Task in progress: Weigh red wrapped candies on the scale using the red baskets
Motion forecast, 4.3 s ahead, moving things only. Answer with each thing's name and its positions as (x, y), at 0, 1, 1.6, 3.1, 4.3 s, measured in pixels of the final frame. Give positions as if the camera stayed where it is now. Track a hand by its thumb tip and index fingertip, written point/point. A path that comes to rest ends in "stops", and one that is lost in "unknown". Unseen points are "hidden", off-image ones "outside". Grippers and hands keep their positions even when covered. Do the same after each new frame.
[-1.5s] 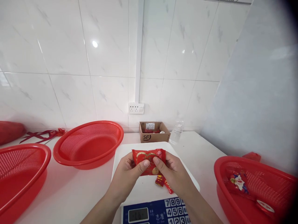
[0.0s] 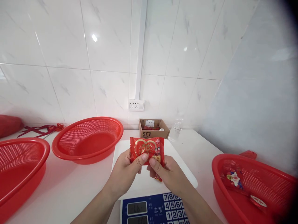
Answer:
red snack packet with gold heart: (147, 151) (148, 151) (149, 150) (150, 160) (152, 160)
left hand: (148, 152)/(145, 164) (145, 150)/(141, 171) (143, 149)/(144, 162) (149, 158)/(147, 157) (148, 153)/(149, 157)
right hand: (150, 157)/(151, 171) (153, 155)/(154, 175) (153, 152)/(154, 174) (150, 157)/(148, 155) (149, 159)/(149, 159)

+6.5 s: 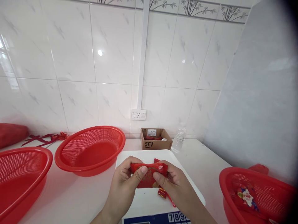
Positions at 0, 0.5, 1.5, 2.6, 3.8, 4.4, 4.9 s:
red snack packet with gold heart: (149, 174) (156, 167) (154, 165) (150, 161) (152, 169) (154, 174) (153, 172)
left hand: (146, 165)/(143, 172) (152, 166)/(153, 163) (156, 172)/(153, 180) (149, 163)/(150, 173) (156, 170)/(155, 162) (153, 167)/(155, 167) (150, 166)/(153, 168)
right hand: (152, 170)/(151, 174) (159, 163)/(156, 167) (154, 170)/(153, 177) (156, 164)/(152, 174) (158, 161)/(154, 165) (156, 163)/(160, 171) (155, 165)/(156, 169)

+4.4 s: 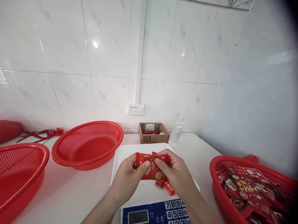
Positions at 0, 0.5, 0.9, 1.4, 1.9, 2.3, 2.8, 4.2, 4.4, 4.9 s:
red snack packet with gold heart: (152, 166) (152, 164) (153, 169) (152, 162) (151, 154) (149, 157) (147, 157) (150, 162) (145, 158) (149, 166)
left hand: (151, 159)/(153, 159) (148, 159)/(151, 161) (150, 162)/(150, 168) (147, 157)/(150, 160) (145, 156)/(143, 172) (148, 158)/(149, 178) (150, 158)/(150, 177) (149, 158)/(155, 161) (144, 153)/(147, 154) (149, 159)/(148, 164)
right hand: (155, 156)/(158, 163) (153, 157)/(154, 161) (154, 159)/(158, 168) (152, 160)/(147, 166) (152, 159)/(149, 176) (150, 164)/(149, 182) (149, 161)/(148, 178) (152, 157)/(149, 172) (152, 158)/(146, 158) (151, 158)/(149, 161)

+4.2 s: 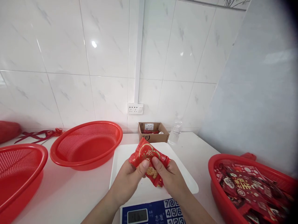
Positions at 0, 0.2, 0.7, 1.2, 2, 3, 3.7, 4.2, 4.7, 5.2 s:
red snack packet with gold heart: (149, 161) (144, 157) (148, 166) (147, 166) (151, 166) (156, 160) (150, 158) stops
left hand: (148, 157)/(153, 160) (143, 153)/(146, 154) (148, 158)/(147, 164) (147, 159)/(141, 170) (148, 161)/(143, 168) (148, 158)/(145, 169) (148, 157)/(148, 172) stops
right hand: (151, 156)/(148, 171) (150, 157)/(144, 158) (150, 157)/(147, 161) (146, 163)/(147, 164) (150, 159)/(149, 162) (151, 154)/(148, 159) (147, 158)/(145, 173) (150, 156)/(143, 173) (147, 158)/(147, 176) (148, 158)/(146, 172)

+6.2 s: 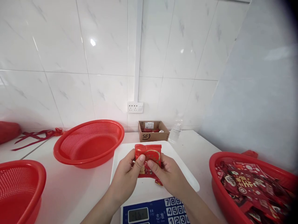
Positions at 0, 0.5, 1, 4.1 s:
red snack packet with gold heart: (148, 160) (150, 164) (149, 164) (142, 155)
left hand: (145, 155)/(151, 152) (148, 156)/(151, 154) (148, 156)/(150, 153) (139, 154)/(138, 151)
right hand: (147, 158)/(143, 161) (147, 159)/(144, 166) (147, 160)/(143, 166) (147, 160)/(150, 170)

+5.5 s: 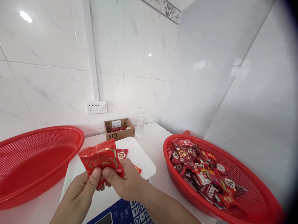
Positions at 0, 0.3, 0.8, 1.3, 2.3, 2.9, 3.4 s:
red snack packet with gold heart: (101, 161) (103, 161) (107, 160) (108, 163) (40, 149) (74, 168) (74, 168)
bunch of small red wrapped candies: (123, 156) (123, 156) (123, 156) (123, 156) (123, 156) (134, 165) (122, 161)
left hand: (101, 171)/(102, 187) (102, 171)/(102, 185) (104, 170)/(102, 187) (104, 170)/(101, 188) (40, 139)/(14, 130) (140, 174)/(135, 157) (131, 159)/(130, 159)

